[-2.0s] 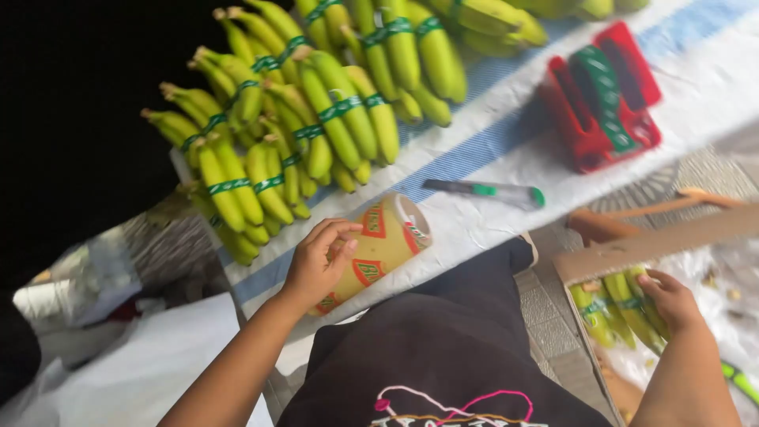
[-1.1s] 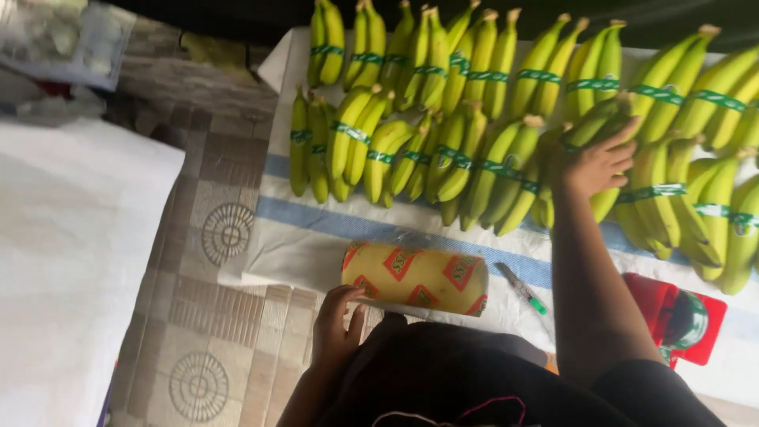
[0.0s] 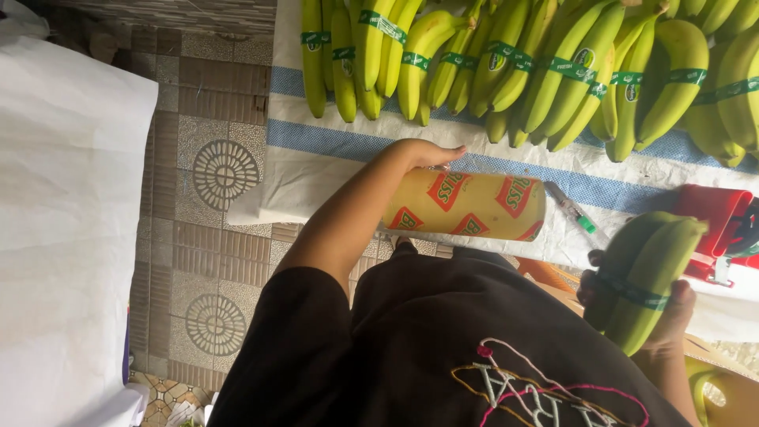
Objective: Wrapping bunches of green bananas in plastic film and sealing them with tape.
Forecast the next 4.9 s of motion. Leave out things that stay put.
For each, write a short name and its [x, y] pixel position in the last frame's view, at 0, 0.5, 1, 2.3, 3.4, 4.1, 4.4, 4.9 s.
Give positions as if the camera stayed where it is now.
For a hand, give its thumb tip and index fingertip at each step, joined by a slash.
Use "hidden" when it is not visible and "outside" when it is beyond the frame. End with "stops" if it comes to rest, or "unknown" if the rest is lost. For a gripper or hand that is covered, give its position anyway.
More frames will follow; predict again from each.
roll of plastic film: [463, 205] [463, 216] [452, 227] [459, 223] stops
banded green banana bunch: [640, 282] [625, 241] [451, 134] [468, 212] [468, 214] [468, 215] [466, 212] [474, 219]
left hand: [470, 148]/[440, 167] [481, 158]/[476, 164] [508, 209]/[515, 202] [457, 164]/[457, 165] [464, 168]/[459, 175] [468, 178]/[476, 173] [451, 173]/[442, 178] [453, 182]/[451, 192]
right hand: [681, 284]/[596, 258] [653, 244]/[595, 195] [463, 144]/[450, 130] [470, 182]/[460, 184] [511, 173]/[493, 173] [534, 135]/[533, 128] [484, 158]/[481, 155] [500, 183]/[493, 174]

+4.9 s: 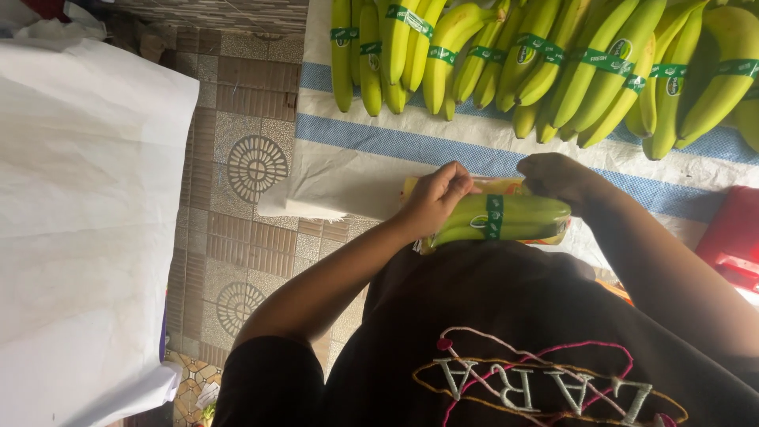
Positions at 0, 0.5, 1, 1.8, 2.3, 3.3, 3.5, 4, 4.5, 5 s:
banded green banana bunch: [495, 218] [491, 220] [489, 217] [489, 215] [491, 216] [489, 217] [489, 217] [481, 209] [489, 186] [502, 190]
left hand: [472, 180]/[470, 189] [475, 180]/[472, 190] [485, 180]/[474, 185] [462, 169]/[471, 150] [458, 170]/[457, 150] [450, 177]/[442, 188] [448, 180]/[441, 193] [450, 187]/[444, 188] [424, 159]/[428, 144] [409, 184]/[412, 205]
right hand: [524, 182]/[517, 173] [557, 161]/[544, 164] [498, 231]/[504, 198] [495, 220]/[498, 193] [481, 175]/[466, 188] [487, 181]/[479, 185] [481, 180]/[476, 186] [482, 242]/[477, 181] [511, 216]/[484, 160] [523, 224]/[486, 209]

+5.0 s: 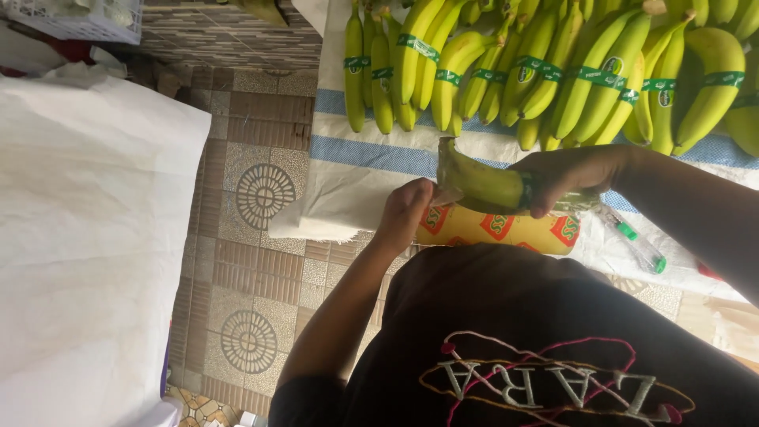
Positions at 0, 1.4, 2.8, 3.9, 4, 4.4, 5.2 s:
green utility knife: [629, 235] hidden [644, 257] [566, 225] [565, 220] [570, 216] [627, 193]
banded green banana bunch: [516, 186] [518, 210] [520, 149] [519, 153] [518, 152] [515, 150] [514, 129]
left hand: [427, 183]/[429, 207] [441, 172]/[442, 169] [511, 174]/[519, 129] [504, 166]/[507, 162] [500, 163]/[504, 160] [499, 161]/[503, 165] [498, 136]/[491, 147]
right hand: [538, 216]/[501, 207] [541, 197]/[515, 196] [622, 276]/[638, 249] [566, 253]/[554, 228] [556, 246]/[550, 221] [573, 246]/[561, 225] [659, 211]/[615, 173]

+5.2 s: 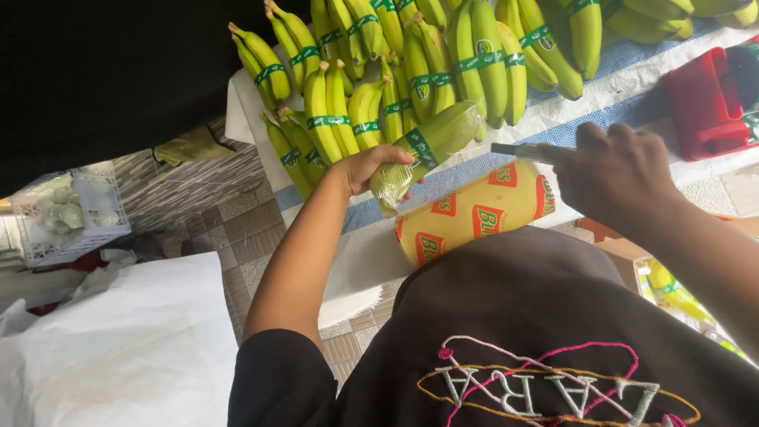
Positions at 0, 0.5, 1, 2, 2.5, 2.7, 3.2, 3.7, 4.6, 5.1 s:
green utility knife: [536, 152] [609, 106] [464, 192] [578, 169] hidden hidden hidden [590, 173] stops
banded green banana bunch: [423, 147] [416, 143] [412, 138] [382, 98] [446, 119] [438, 125] [422, 141] [376, 147] [355, 163] [427, 186]
left hand: [412, 161]/[417, 170] [402, 156]/[416, 169] [400, 159]/[413, 155] [362, 139]/[412, 104] [448, 160]/[444, 118] [444, 167]/[441, 127] [413, 174]/[437, 130] [386, 188]/[393, 122] [358, 207]/[376, 125] [433, 221]/[434, 155]
right hand: [580, 148]/[523, 138] [636, 114]/[593, 97] [491, 197]/[485, 188] [612, 174]/[597, 162] [505, 43]/[477, 47] [485, 38]/[476, 54] [449, 102]/[436, 97] [447, 180]/[448, 187] [430, 192]/[412, 200] [463, 133]/[410, 84]

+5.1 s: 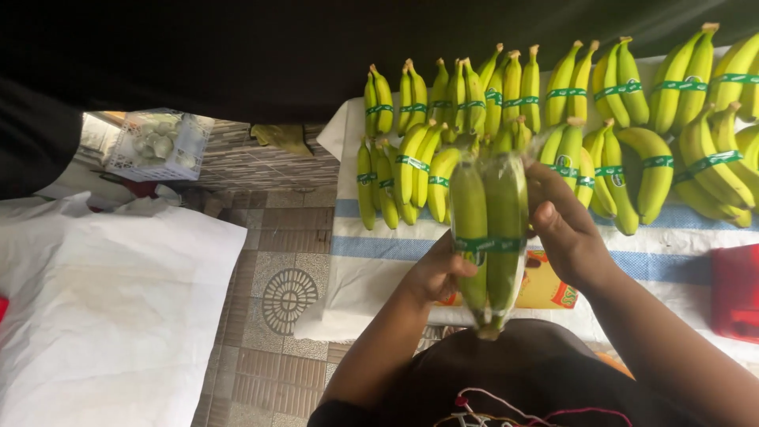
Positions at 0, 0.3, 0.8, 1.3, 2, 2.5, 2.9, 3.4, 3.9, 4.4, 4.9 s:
banded green banana bunch: [489, 240] [496, 249] [503, 263] [496, 290] [537, 231] [483, 253] [473, 295] [466, 317] [474, 299] [501, 266] [508, 257]
left hand: [478, 270]/[499, 222] [490, 265]/[505, 226] [490, 286]/[513, 241] [473, 318]/[500, 270] [436, 200]/[528, 221] [454, 260]/[469, 219] [449, 269]/[514, 248] [453, 287]/[516, 285] [476, 324]/[520, 252] [490, 315]/[494, 223] [512, 298]/[490, 218]
right hand: [539, 210]/[510, 164] [564, 209]/[559, 155] [573, 168]/[571, 183] [516, 228]/[501, 238] [576, 186]/[562, 179] [553, 230]/[555, 208] [526, 224]/[533, 187] [506, 312]/[468, 231] [565, 300]/[532, 252] [538, 246]/[539, 255] [516, 265]/[537, 221]

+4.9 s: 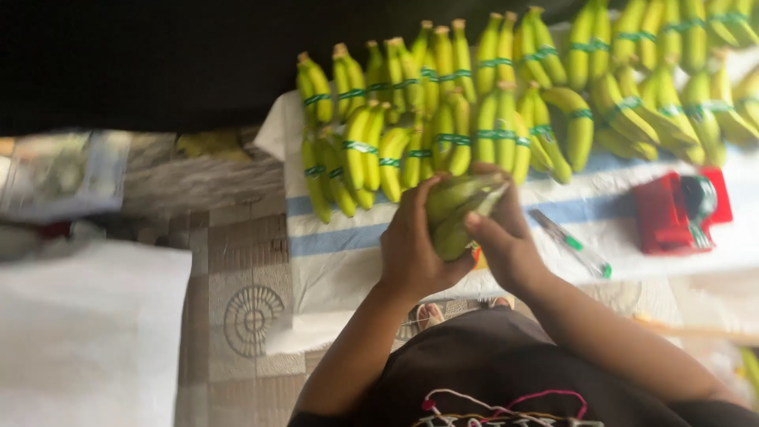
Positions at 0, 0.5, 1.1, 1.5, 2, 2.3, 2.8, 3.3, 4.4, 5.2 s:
roll of plastic film: [465, 254] [465, 254] [481, 238] [465, 233] [455, 236] [448, 237] [458, 241] [457, 246] [458, 240] [446, 224]
banded green banana bunch: [460, 211] [584, 305] [686, 379] hidden hidden hidden hidden hidden hidden hidden
banded green banana bunch: [495, 134] [495, 134] [495, 134] [495, 134] [495, 134] [490, 122] [507, 117] [580, 184] [471, 176] [457, 225]
left hand: [471, 250]/[438, 174] [620, 347]/[627, 263] [501, 283]/[508, 263] [424, 275]/[423, 256] [399, 238]/[376, 221] [433, 214]/[423, 213] [428, 212]/[433, 207] [469, 215]/[464, 221] [482, 209]/[472, 221] [472, 180]/[467, 195]
right hand: [469, 217]/[481, 173] [561, 341]/[576, 309] [680, 412]/[713, 395] [695, 348]/[727, 337] [472, 134]/[523, 100] [467, 136]/[518, 99] [489, 123]/[523, 95] [598, 172]/[567, 168] [469, 189]/[450, 164] [451, 203]/[434, 195]

